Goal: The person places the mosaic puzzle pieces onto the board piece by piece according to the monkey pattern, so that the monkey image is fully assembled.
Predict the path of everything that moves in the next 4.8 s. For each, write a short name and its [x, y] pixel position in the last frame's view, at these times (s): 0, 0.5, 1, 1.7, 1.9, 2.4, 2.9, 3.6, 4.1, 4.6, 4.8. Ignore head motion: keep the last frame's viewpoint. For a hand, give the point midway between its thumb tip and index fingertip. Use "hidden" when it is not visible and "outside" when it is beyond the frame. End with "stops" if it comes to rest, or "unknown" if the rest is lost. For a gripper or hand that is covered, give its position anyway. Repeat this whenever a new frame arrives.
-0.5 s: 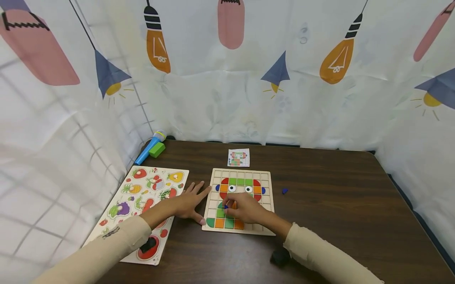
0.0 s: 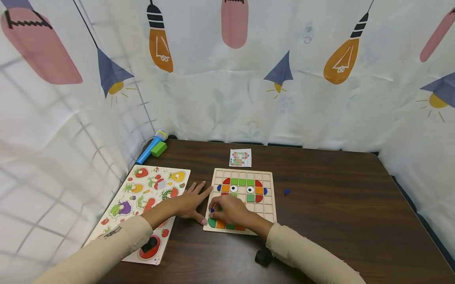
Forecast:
blue semicircle puzzle piece: [287, 192] [287, 192] [287, 192] [288, 192] [288, 192] [288, 192] [288, 193] [287, 193] [273, 194] [230, 199] [219, 198]
right hand: [202, 216] [204, 213] [204, 214] [265, 193] [277, 192] [283, 195] [284, 193] [280, 196] [262, 200] [221, 205] [210, 204]

